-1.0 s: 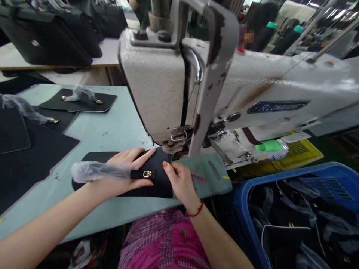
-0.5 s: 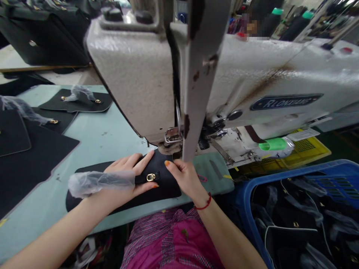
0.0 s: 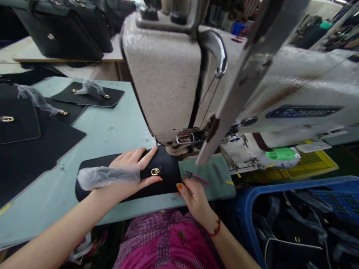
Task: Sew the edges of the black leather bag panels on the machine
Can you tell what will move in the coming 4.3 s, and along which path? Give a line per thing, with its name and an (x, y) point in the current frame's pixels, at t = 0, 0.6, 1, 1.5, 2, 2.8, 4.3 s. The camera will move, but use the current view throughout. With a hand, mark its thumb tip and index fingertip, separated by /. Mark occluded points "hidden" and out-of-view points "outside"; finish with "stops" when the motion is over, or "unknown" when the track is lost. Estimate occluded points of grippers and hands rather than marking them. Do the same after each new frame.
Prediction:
black leather bag panel with plastic-wrapped handle: (134, 176) (130, 177) (125, 172) (127, 161) (118, 161) (114, 159) (134, 201)
left hand: (158, 176)/(155, 148) (156, 164)/(153, 147) (152, 152)/(136, 153) unknown
right hand: (179, 184)/(181, 196) (177, 178)/(180, 196) (173, 166)/(173, 182) (171, 154)/(167, 168) (171, 152)/(164, 163) (171, 178)/(164, 192) (163, 159)/(169, 174)

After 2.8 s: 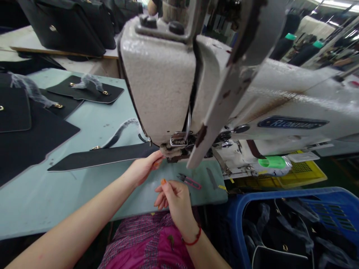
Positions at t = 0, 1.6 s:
black leather bag panel with plastic-wrapped handle: (107, 157) (124, 201)
right hand: (163, 179)/(155, 193) (157, 160)/(162, 175)

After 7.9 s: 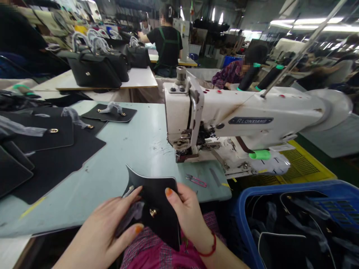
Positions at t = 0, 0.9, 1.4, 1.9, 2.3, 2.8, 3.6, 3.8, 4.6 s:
black leather bag panel with plastic-wrapped handle: (153, 205) (114, 203) (140, 268) (146, 232) (126, 237) (147, 227) (140, 211) (137, 211) (141, 210)
left hand: (135, 225)/(140, 192) (113, 233)/(131, 213) outside unknown
right hand: (166, 193)/(158, 188) (151, 212)/(144, 215) outside (228, 199)/(218, 208) (161, 202)/(159, 203) (172, 203)/(166, 206) (150, 199)/(140, 197) (143, 198)/(136, 199) (145, 200)/(135, 203)

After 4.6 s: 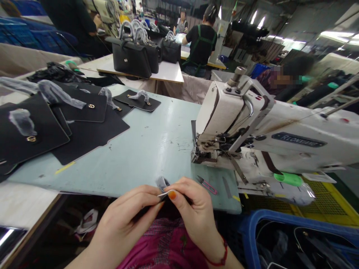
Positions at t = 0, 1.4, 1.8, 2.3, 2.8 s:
black leather bag panel with plastic-wrapped handle: (165, 202) hidden (159, 181) (180, 147) (182, 152)
right hand: (171, 193)/(162, 194) (183, 198)/(171, 186) (171, 205)/(165, 214) (190, 166)/(184, 175) (195, 155)/(186, 164)

